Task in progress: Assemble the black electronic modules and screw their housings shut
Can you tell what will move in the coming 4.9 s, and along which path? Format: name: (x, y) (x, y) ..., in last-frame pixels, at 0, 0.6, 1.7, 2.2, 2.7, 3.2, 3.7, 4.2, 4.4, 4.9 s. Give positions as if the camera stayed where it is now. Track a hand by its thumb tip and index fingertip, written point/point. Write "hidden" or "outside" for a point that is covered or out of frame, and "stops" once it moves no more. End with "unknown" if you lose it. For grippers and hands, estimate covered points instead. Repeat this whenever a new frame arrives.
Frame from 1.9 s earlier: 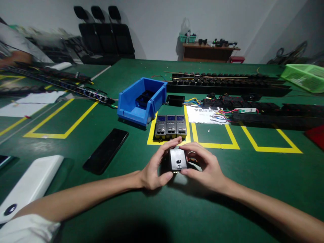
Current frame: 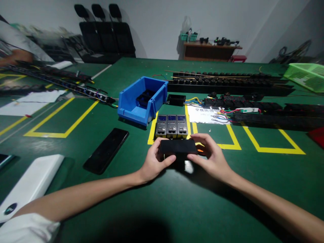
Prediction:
black electronic module: (178, 148) (178, 153) (169, 158) (166, 156) (168, 160) stops
orange and black screwdriver: (199, 149) (199, 149) (201, 150) (203, 157) (202, 158) (201, 159) (199, 157) (199, 159) (200, 159) (200, 154)
left hand: (177, 157)/(170, 143) (179, 164)/(174, 145) (177, 160)/(174, 144) (176, 155)/(173, 140) (175, 157)/(176, 143) (176, 159)/(177, 146) (175, 158)/(176, 146) stops
right hand: (188, 156)/(191, 139) (186, 161)/(188, 142) (204, 156)/(202, 151) (205, 161)/(200, 156) (204, 162)/(199, 157) (203, 161)/(200, 161) (200, 158)/(195, 160) (205, 163)/(196, 155) (204, 163)/(197, 156) (204, 151)/(202, 159)

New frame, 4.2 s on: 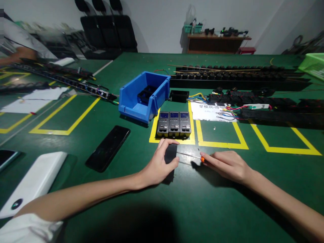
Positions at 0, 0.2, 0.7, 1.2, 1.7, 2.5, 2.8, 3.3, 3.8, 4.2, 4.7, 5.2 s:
orange and black screwdriver: (203, 159) (204, 159) (204, 153) stops
right hand: (209, 163)/(200, 155) (208, 164)/(200, 155) (209, 150)/(206, 159) (208, 155)/(205, 157) (210, 159)/(204, 152) (209, 157)/(207, 153) (210, 157)/(208, 151) (209, 157)/(209, 154) (210, 152)/(209, 158) (210, 155)/(208, 149) (208, 160)/(209, 157) (208, 158)/(208, 155)

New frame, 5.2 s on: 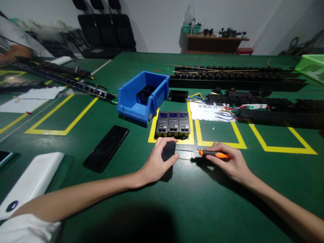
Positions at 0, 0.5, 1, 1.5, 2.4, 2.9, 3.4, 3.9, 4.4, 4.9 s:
orange and black screwdriver: (203, 153) (203, 153) (203, 153) (203, 154) (200, 161) (200, 161) (200, 161) (200, 163) (201, 158) (200, 159)
left hand: (177, 154)/(177, 142) (177, 153)/(177, 142) (177, 153)/(177, 142) (177, 154)/(177, 142) (171, 149)/(171, 137) (172, 150)/(171, 138) (173, 151)/(172, 138) (174, 155)/(174, 140) (175, 154)/(173, 140) (174, 152)/(173, 138)
right hand: (207, 158)/(207, 155) (212, 147)/(208, 157) (210, 158)/(208, 157) (206, 155)/(204, 157) (203, 163)/(203, 164) (203, 162)/(203, 165) (203, 163)/(203, 166) (207, 168)/(205, 168) (209, 153)/(203, 156) (207, 164)/(203, 159)

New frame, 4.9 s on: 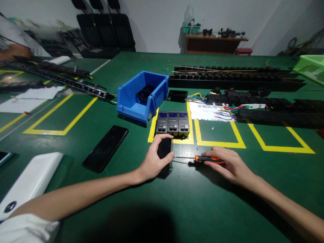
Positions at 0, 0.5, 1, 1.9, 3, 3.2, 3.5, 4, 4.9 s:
black electronic module: (165, 155) (165, 155) (165, 155) (165, 155) (165, 155) (165, 155) (166, 158) (171, 163) (160, 142)
orange and black screwdriver: (199, 159) (200, 157) (199, 157) (200, 158) (201, 159) (198, 161) (192, 168) (194, 170) (199, 176)
left hand: (174, 152)/(172, 138) (174, 152)/(171, 138) (174, 151)/(172, 138) (174, 151)/(172, 137) (174, 151)/(172, 138) (173, 150)/(171, 138) (175, 153)/(174, 139) (166, 146)/(175, 139) (164, 151)/(163, 137)
right hand: (207, 163)/(202, 158) (208, 152)/(204, 156) (207, 162)/(205, 163) (205, 162)/(204, 158) (205, 164)/(204, 160) (203, 167)/(201, 164) (198, 173)/(196, 168) (176, 192)/(179, 164) (183, 131)/(183, 122)

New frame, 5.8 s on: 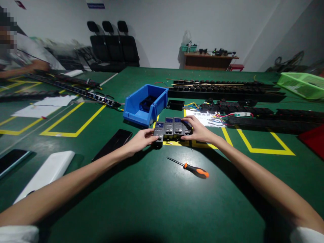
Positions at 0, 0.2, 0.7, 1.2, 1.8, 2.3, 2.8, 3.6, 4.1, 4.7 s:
black electronic module: (158, 134) (165, 129) (165, 127) stops
orange and black screwdriver: (190, 168) (190, 168) (190, 168) (190, 168) (190, 168) (190, 168) (186, 164) (180, 159) (218, 158) (218, 161)
black electronic module housing: (187, 128) (192, 128) (193, 127) (192, 127) (194, 128) (198, 136) (179, 164) (166, 172) (182, 164) (186, 168)
left hand: (161, 137)/(161, 131) (169, 137)/(170, 127) (168, 139)/(168, 126) (168, 140)/(165, 119) (184, 147)/(193, 137) (194, 160)/(192, 133) (176, 187)/(175, 144) (164, 191)/(165, 151) (181, 182)/(180, 144) (173, 178)/(170, 137)
right hand: (182, 139)/(180, 120) (188, 139)/(185, 120) (189, 140)/(190, 116) (189, 140)/(189, 118) (190, 141)/(191, 119) (194, 150)/(196, 123) (175, 186)/(175, 145) (184, 174)/(177, 157) (216, 157)/(211, 154) (202, 169)/(198, 147)

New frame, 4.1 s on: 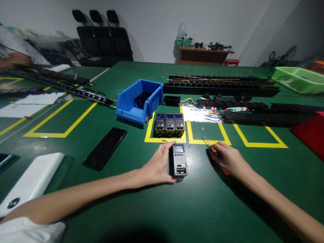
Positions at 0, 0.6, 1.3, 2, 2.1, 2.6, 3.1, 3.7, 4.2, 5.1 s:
black electronic module housing: (179, 161) (184, 166) (182, 164) (186, 164) (186, 164) (190, 162) (192, 162) (196, 164) (196, 158) (186, 159)
dark module front cover: hidden (170, 154) (158, 159) (158, 145) (158, 145) (158, 145) (158, 145) (158, 145) hidden hidden
green circuit board with display: hidden (184, 158) (182, 158) (182, 161) (182, 161) (181, 158) (181, 158) (184, 162) (180, 155) (172, 157)
left hand: (178, 179)/(177, 142) (170, 176)/(166, 135) (165, 180)/(168, 138) (184, 176)/(190, 147) (184, 178)/(189, 149) (180, 176)/(185, 144) (180, 174)/(185, 144) (176, 179)/(186, 153) (170, 175)/(185, 147) (171, 169)/(180, 153)
right hand: (213, 153)/(208, 150) (199, 165)/(195, 144) (186, 175)/(186, 143) (186, 176)/(185, 144) (186, 177)/(185, 143) (186, 182)/(189, 142) (187, 179)/(189, 145) (190, 181)/(193, 142) (194, 174)/(195, 143) (185, 176)/(185, 153)

